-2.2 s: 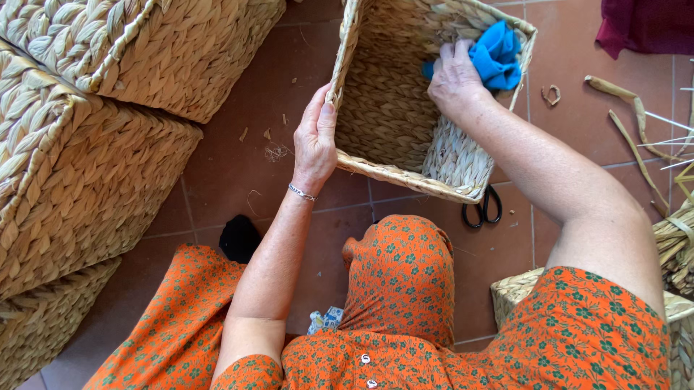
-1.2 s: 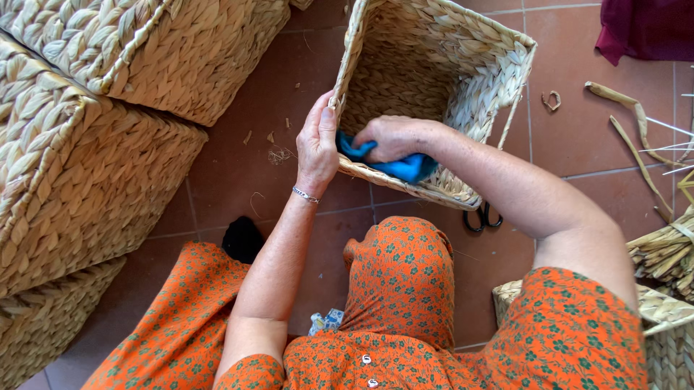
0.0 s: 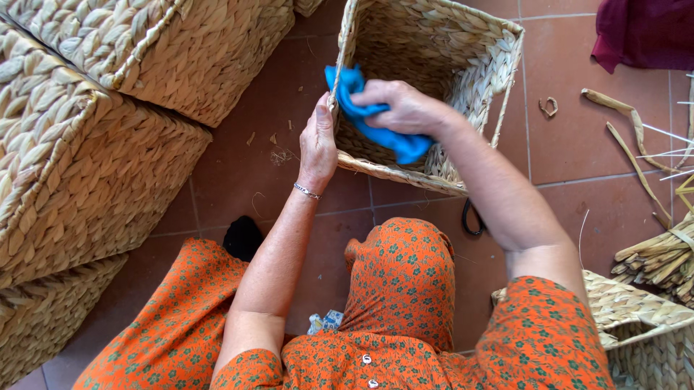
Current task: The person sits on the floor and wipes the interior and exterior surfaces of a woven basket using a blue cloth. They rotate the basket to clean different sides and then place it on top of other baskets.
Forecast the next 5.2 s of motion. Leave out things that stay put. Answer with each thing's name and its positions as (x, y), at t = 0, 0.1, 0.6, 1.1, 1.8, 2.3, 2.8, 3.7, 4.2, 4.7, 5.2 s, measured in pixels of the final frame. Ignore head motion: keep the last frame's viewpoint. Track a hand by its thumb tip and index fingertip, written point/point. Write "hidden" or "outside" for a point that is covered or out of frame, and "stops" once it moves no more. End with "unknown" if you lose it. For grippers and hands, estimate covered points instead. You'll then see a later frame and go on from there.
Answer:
blue cloth: (371, 119) (395, 133) (344, 109) (486, 43) (383, 180) (385, 188) (416, 207) (461, 217) (459, 220) (454, 221) (453, 218)
woven basket with handle slots: (427, 89) (426, 90) (423, 82) (405, 84) (396, 104) (303, 113) (338, 140) (395, 150) (391, 149) (381, 153) (379, 151)
left hand: (321, 108)/(327, 93) (323, 109)/(330, 95) (317, 109)/(326, 90) (324, 106)/(317, 84) (315, 107)/(313, 89) (251, 159)/(242, 139) (260, 163)/(229, 144) (386, 204)/(394, 200) (383, 207)/(377, 201) (375, 218)/(370, 212) (367, 204)/(371, 192)
right hand: (366, 127)/(347, 109) (404, 134)/(381, 117) (356, 134)/(337, 119) (502, 51)/(477, 25) (409, 200)/(382, 182) (399, 212)/(406, 190) (415, 211)/(430, 190) (456, 223)/(474, 201) (454, 225)/(471, 204) (450, 226)/(468, 207) (449, 224)/(459, 203)

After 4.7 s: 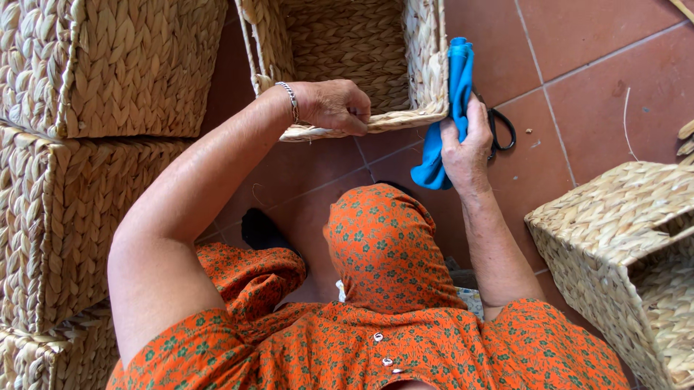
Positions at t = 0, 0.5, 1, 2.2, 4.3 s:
blue cloth: (451, 108) (449, 105) (355, 122) outside outside
woven basket with handle slots: (345, 54) (337, 51) (225, 63) (681, 155) hidden
woven basket with handle slots: (49, 358) (49, 358) hidden hidden (200, 266)
left hand: (360, 131)/(356, 127) (339, 115)/(340, 100) (202, 153)/(191, 126) (535, 101)/(524, 79) (207, 266)/(165, 289)
right hand: (448, 115)/(463, 85) (444, 112)/(453, 86) (350, 116)/(355, 92) outside outside

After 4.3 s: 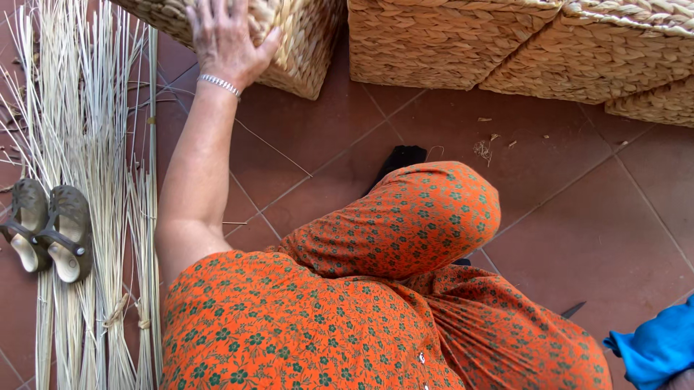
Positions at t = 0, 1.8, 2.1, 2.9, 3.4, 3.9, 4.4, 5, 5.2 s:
blue cloth: (657, 347) (124, 16) (141, 61) (211, 22) (261, 21) (299, 21) (247, 40) (165, 68) (180, 124)
woven basket with handle slots: (255, 30) (173, 97) (165, 59) (206, 70) (216, 61) (236, 60) (208, 75) (162, 100) (188, 77)
long thin reed strand: (271, 147) (271, 147) (271, 147) (209, 162) (115, 256) (154, 264) (147, 273) hidden hidden
short thin reed strand: hidden (108, 248) (108, 248) (108, 248) (108, 248) (108, 248) (135, 257) hidden hidden
left hand: (268, 40)/outside (32, 126)/(21, 125) unknown
right hand: (681, 308)/outside outside/(112, 3) (192, 59)/(159, 61) (244, 28)/(198, 14) (257, 16)/(248, 5) (292, 11)/(297, 9) unknown

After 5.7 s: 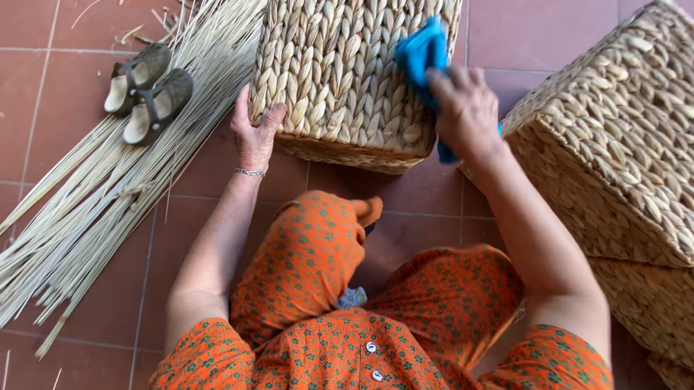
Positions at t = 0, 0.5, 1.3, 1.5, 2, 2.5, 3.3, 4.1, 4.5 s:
blue cloth: (428, 70) (413, 45) (348, 10) (331, 120) outside outside (465, 29) (507, 112) (444, 100)
woven basket with handle slots: (352, 76) (372, 63) (371, 50) (374, 48) (382, 57) (383, 51) (379, 58) (390, 68) (374, 47)
left hand: (286, 101)/(258, 77) (310, 122)/(287, 97) (286, 101)/(283, 81) (281, 98)/(287, 80) (291, 95)/(292, 74) (295, 94)/(291, 71) (299, 89)/(291, 65) (304, 84)/(300, 59) (294, 73)/(280, 43)
right hand: (444, 98)/(430, 75) (427, 86)/(406, 55) (370, 31)/(346, 20) (359, 139)/(329, 122) (356, 26)/(345, 6) (375, 29)/(350, 9) (480, 58)/(460, 26) (504, 109)/(512, 85) (437, 120)/(450, 96)

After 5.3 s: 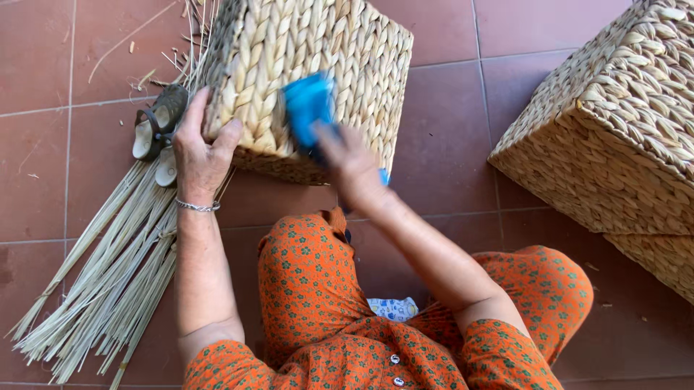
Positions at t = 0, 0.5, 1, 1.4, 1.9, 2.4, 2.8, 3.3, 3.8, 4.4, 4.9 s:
blue cloth: (314, 114) (376, 28) (254, 61) (300, 47) (387, 53) (275, 105) (430, 72) (412, 61) (321, 95) (298, 117) (369, 124)
woven basket with handle slots: (309, 87) (287, 86) (291, 94) (281, 95) (288, 96) (303, 99) (307, 89) (316, 72) (312, 82) stops
left hand: (234, 115)/(202, 84) (193, 105)/(176, 84) (194, 107)/(186, 87) (197, 104)/(190, 84) (195, 94)/(187, 75) (208, 72)/(192, 45) (275, 70)/(284, 52) (277, 88)/(284, 71) (254, 62)/(266, 49) (257, 45)/(248, 36) (266, 57)/(260, 44)
right hand: (343, 153)/(327, 121) (378, 62)/(368, 24) (303, 85)/(271, 57) (317, 83)/(300, 47) (391, 69)/(386, 33) (313, 140)/(287, 110) (415, 82)/(425, 52) (405, 79)/(423, 43) (339, 125)/(339, 94) (320, 150)/(313, 118) (373, 110)/(379, 103)

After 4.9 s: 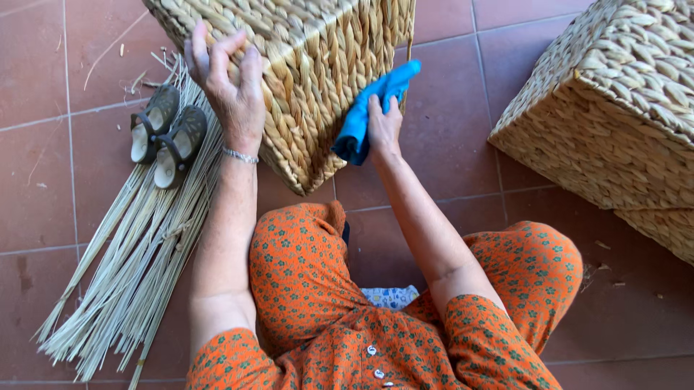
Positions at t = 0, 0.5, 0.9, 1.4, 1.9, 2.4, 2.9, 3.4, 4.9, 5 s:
blue cloth: (371, 110) (383, 124) (449, 51) (349, 53) (364, 28) (390, 63) (444, 85) (468, 19) (319, 90) (293, 116)
woven basket with handle slots: (298, 70) (303, 68) (296, 66) (278, 77) (264, 90) (267, 93) (304, 56) (343, 55) stops
left hand: (253, 54)/(244, 40) (274, 75)/(267, 57) (282, 109)/(276, 89) (243, 105)/(209, 89) (198, 123)/(201, 120) (167, 69)/(152, 70) (187, 41)/(173, 28) (279, 87)/(267, 57) (289, 121)/(274, 95) (292, 124)/(278, 98)
right hand: (373, 95)/(380, 87) (380, 121)/(396, 105) (446, 50)/(457, 33) (368, 82)/(356, 46) (379, 61)/(365, 23) (387, 63)/(389, 35) (441, 81)/(445, 66) (463, 47)/(468, 9) (355, 117)/(336, 97) (320, 138)/(298, 123)

